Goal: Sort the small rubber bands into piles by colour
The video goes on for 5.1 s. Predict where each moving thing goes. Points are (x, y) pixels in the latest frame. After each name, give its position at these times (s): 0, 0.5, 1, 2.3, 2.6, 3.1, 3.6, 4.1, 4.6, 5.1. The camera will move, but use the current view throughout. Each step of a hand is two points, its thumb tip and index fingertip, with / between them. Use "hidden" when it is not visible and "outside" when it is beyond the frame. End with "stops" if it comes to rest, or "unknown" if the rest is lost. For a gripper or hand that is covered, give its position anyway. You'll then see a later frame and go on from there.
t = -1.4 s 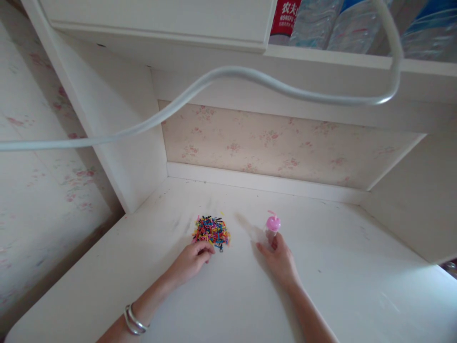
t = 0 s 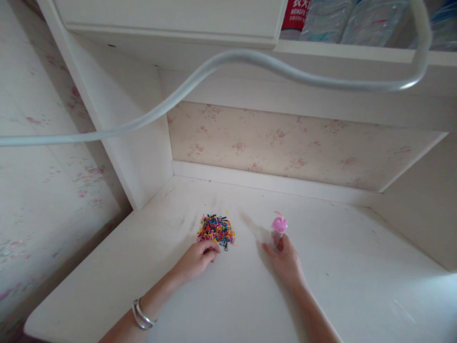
pile of multicoloured rubber bands: (216, 231) (216, 231) (216, 231) (216, 231) (216, 231) (216, 231) (222, 230) (237, 228) (230, 231) (229, 226)
left hand: (216, 252)/(220, 254) (215, 252)/(219, 254) (215, 252)/(220, 252) (213, 253)/(206, 254) (222, 265)/(207, 265) (242, 267)/(232, 271) (225, 241)/(223, 232) (240, 227)/(240, 224) (225, 221)/(228, 217) (226, 242)/(222, 243)
right hand: (265, 243)/(272, 241) (265, 244)/(272, 237) (264, 243)/(272, 239) (264, 247)/(276, 232) (285, 272)/(292, 277) (242, 260)/(248, 280) (236, 268)/(245, 286) (238, 266)/(247, 283) (244, 256)/(246, 265) (238, 244)/(235, 243)

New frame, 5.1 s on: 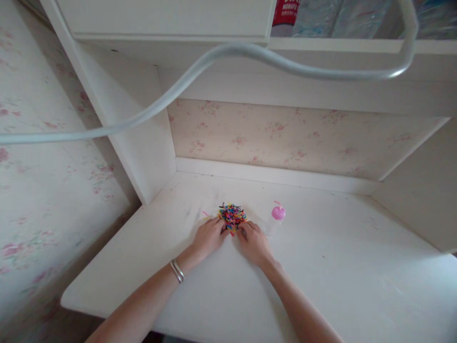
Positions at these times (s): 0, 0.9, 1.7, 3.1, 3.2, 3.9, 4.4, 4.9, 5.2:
red rubber band: hidden (218, 238) (218, 230) (227, 255) (228, 255) (223, 259) stops
left hand: (229, 230)/(226, 231) (217, 238)/(216, 239) (216, 232)/(216, 236) (225, 253)/(224, 260) (224, 252)/(223, 260) (226, 260)/(227, 263) (226, 261)/(225, 263) (227, 263)/(225, 264) (228, 259)/(225, 263)
right hand: (241, 232)/(238, 231) (235, 229)/(232, 231) (249, 239)/(243, 242) (239, 234)/(237, 236) (235, 232)/(232, 234) (223, 224)/(222, 228) stops

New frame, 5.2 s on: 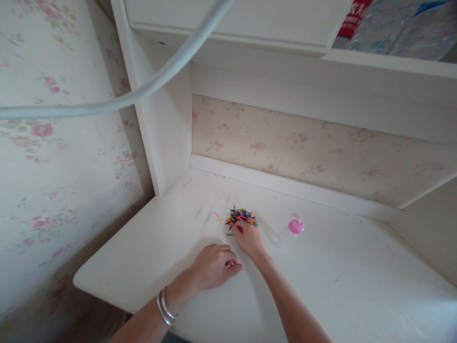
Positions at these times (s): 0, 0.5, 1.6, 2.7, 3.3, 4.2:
black rubber band: hidden hidden (231, 227) (220, 250) (216, 252) (216, 254)
left hand: (240, 265)/(236, 269) (226, 240)/(228, 244) (232, 228)/(233, 228) (220, 255)/(221, 258) (220, 264)/(221, 265) (236, 264)/(236, 266)
right hand: (236, 226)/(233, 230) (246, 227)/(242, 231) (262, 275)/(257, 280) (261, 274)/(257, 278) (261, 274)/(257, 277) (264, 265)/(259, 262)

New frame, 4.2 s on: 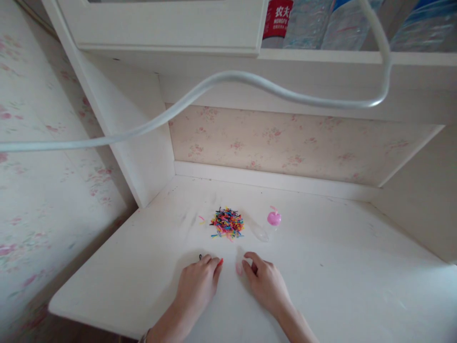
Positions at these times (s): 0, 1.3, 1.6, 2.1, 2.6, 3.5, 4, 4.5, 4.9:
blue rubber band: hidden (241, 235) (210, 245) (197, 248) (183, 250) (184, 247) (181, 252) stops
left hand: (218, 265)/(220, 267) (192, 268)/(199, 258) (188, 284)/(193, 276) (186, 290)/(192, 293) (180, 258)/(183, 255) (185, 249)/(187, 249) (173, 269)/(175, 265) (174, 273)/(179, 269) (175, 275)/(180, 269)
right hand: (247, 262)/(242, 259) (246, 241)/(244, 244) (215, 250)/(214, 255) (184, 252)/(187, 259) (246, 251)/(244, 256) (246, 266)/(244, 275) (239, 243)/(235, 241) (239, 234)/(237, 239) (246, 236)/(243, 243)

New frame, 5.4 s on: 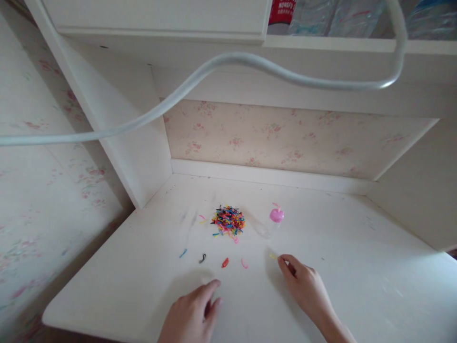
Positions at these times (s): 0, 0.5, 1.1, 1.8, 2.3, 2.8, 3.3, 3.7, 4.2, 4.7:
yellow rubber band: (273, 256) (274, 268) (272, 265) (274, 266) (277, 267) (276, 267) (276, 267) (277, 268) hidden hidden
left hand: (217, 299)/(220, 285) (253, 287)/(252, 266) (254, 292)/(258, 273) (250, 276)/(253, 283) (229, 280)/(231, 284) (177, 260)/(178, 259) (177, 258)/(177, 257) stops
right hand: (280, 260)/(276, 263) (280, 270)/(276, 269) (276, 272)/(270, 267) (279, 270)/(274, 268) (282, 271)/(276, 269) (281, 272)/(279, 267) (284, 272)/(280, 270) (285, 270)/(281, 271) (269, 264)/(264, 265) (244, 233)/(245, 236)

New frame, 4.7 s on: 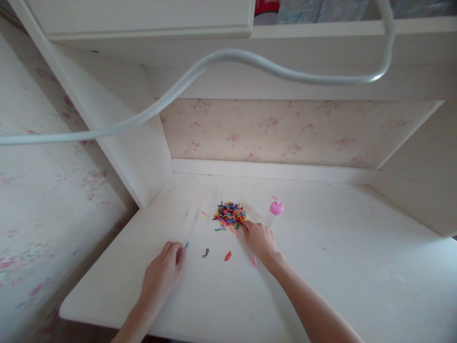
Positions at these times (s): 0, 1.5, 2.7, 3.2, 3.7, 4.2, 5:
blue rubber band: hidden hidden hidden (242, 225) (225, 244) (186, 244) (184, 246)
left hand: (181, 251)/(182, 251) (178, 253)/(177, 250) (215, 237)/(218, 230) (224, 224)/(227, 228) (193, 225)/(196, 224) (168, 258)/(168, 256) (174, 258)/(176, 256)
right hand: (245, 226)/(246, 229) (249, 223)/(249, 225) (241, 223)/(236, 222) (248, 225)/(243, 225) (232, 247)/(228, 251) (190, 247)/(191, 254) (206, 271)/(206, 285)

